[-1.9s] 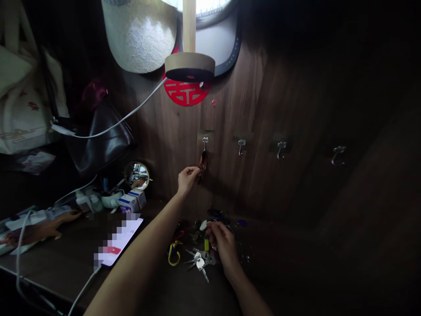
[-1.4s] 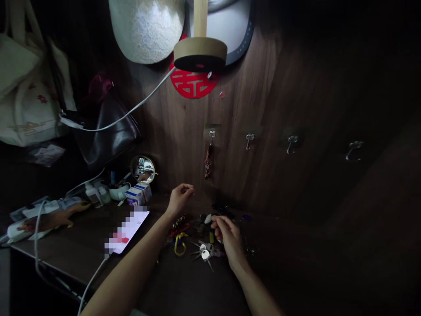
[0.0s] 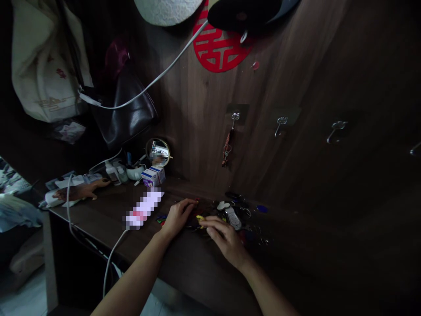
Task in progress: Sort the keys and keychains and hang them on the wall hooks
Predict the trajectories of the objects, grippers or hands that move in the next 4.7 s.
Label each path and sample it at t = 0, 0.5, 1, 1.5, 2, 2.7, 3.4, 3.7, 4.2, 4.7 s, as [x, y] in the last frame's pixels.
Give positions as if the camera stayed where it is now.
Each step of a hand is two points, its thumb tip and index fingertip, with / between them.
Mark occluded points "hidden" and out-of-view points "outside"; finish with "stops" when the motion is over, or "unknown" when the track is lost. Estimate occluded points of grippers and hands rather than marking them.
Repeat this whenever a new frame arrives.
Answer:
yellow loop keychain: [200, 220] [215, 213] [215, 213] [214, 213] [217, 209] [231, 145] [232, 139] stops
left hand: [195, 205]/[199, 205] [208, 210]/[217, 211] [215, 226]/[216, 210] [209, 211]/[212, 213] [209, 211]/[208, 219] [213, 218]/[213, 225] [213, 217]/[213, 224] [213, 217]/[213, 224] [212, 216]/[212, 223] [198, 204]/[200, 208]
right hand: [208, 228]/[199, 224] [229, 212]/[220, 202] [226, 212]/[221, 202] [225, 210]/[225, 214] [230, 208]/[225, 207] [236, 148]/[231, 137] [234, 147]/[232, 137] [234, 168]/[229, 161] [230, 207]/[223, 203] [228, 214]/[219, 210]

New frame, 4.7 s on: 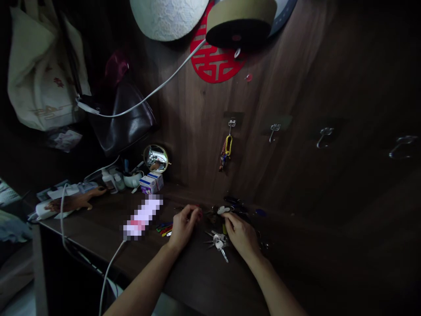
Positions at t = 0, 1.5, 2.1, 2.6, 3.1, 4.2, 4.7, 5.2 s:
key on thin red cord: hidden [191, 216] [194, 218] [207, 227] [214, 226] [213, 216] [221, 218] [224, 217]
left hand: [199, 210]/[200, 214] [195, 219]/[195, 222] [195, 206]/[194, 211] [209, 219]/[209, 225] [211, 222]/[215, 221] [205, 218]/[209, 218] [210, 227]/[220, 219] [208, 217]/[206, 207]
right hand: [228, 219]/[219, 215] [228, 220]/[220, 217] [227, 219]/[219, 217] [213, 224]/[209, 228] [221, 216]/[218, 221] [229, 212]/[226, 214] [228, 212]/[227, 213] [232, 210]/[231, 211]

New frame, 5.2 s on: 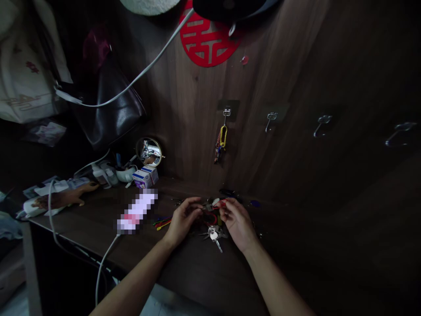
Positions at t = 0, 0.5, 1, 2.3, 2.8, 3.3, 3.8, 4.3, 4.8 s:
key on thin red cord: [218, 209] [217, 207] [218, 210] [206, 215] [210, 211] [226, 213] [224, 151] [220, 142] [221, 142]
left hand: [202, 210]/[201, 200] [208, 218]/[210, 219] [207, 216]/[207, 208] [206, 216]/[212, 217] [205, 211]/[210, 212] [204, 213]/[208, 214] stops
right hand: [226, 202]/[225, 203] [229, 202]/[227, 201] [225, 206]/[223, 204] [213, 211]/[208, 204] [220, 206]/[219, 210] [230, 201]/[225, 202] [228, 153]/[223, 140] [222, 137]/[221, 123] [226, 150]/[224, 135]

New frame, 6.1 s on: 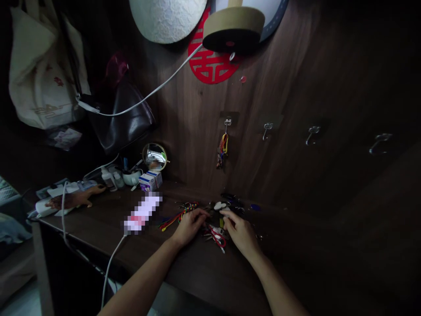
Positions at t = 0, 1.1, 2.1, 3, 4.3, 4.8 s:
key on thick red loop: [217, 238] [219, 226] [216, 207] [214, 212] [230, 189] [227, 142]
left hand: [206, 215]/[209, 217] [216, 236]/[217, 222] [210, 221]/[212, 208] [207, 212]/[212, 216] [205, 208]/[207, 211] [210, 218]/[213, 222]
right hand: [225, 216]/[219, 211] [220, 218]/[217, 221] [226, 212]/[227, 198] [230, 212]/[227, 206] [230, 178]/[225, 172] [231, 139]/[224, 127]

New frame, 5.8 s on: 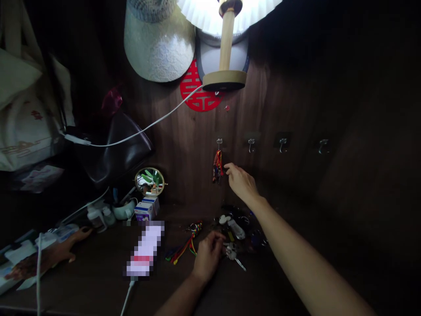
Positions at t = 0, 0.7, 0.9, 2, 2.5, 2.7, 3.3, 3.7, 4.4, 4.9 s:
multicolored tassel keychain with beads: [186, 241] [195, 233] [193, 233] [212, 228] [218, 234] [215, 233] [219, 235] [229, 226] [232, 163] [224, 167]
left hand: [222, 239]/[226, 241] [189, 225]/[190, 222] [198, 231]/[195, 227] [200, 228]/[201, 226] [213, 233]/[214, 231] [222, 238]/[218, 231] [225, 237]/[225, 237] [236, 207]/[235, 211] [225, 137]/[225, 140] [207, 161]/[206, 164]
right hand: [232, 175]/[223, 170] [242, 229]/[233, 226] [239, 235]/[229, 233] [235, 232]/[230, 228] [245, 220]/[230, 218] [243, 223]/[224, 220] [230, 234]/[223, 223] [226, 237]/[224, 235] [235, 227]/[230, 228] [234, 230]/[229, 231]

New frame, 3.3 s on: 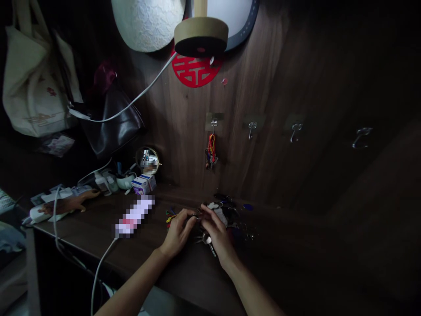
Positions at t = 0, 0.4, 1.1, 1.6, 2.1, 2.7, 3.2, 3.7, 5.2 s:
multicolored tassel keychain with beads: [195, 217] [204, 210] [219, 147] [215, 151] stops
left hand: [195, 218]/[198, 219] [206, 191]/[207, 195] [215, 116]/[215, 120] [197, 144]/[197, 146] [208, 165]/[205, 167] [193, 202]/[193, 201] [197, 212]/[205, 204] [200, 209]/[201, 199] [205, 213]/[207, 211]
right hand: [203, 217]/[201, 206] [199, 219]/[200, 218] [210, 212]/[208, 213] [206, 214]/[205, 215] [218, 212]/[216, 212] [226, 211]/[228, 210] [222, 211]/[223, 211] [216, 206]/[214, 206] [212, 210]/[209, 209]

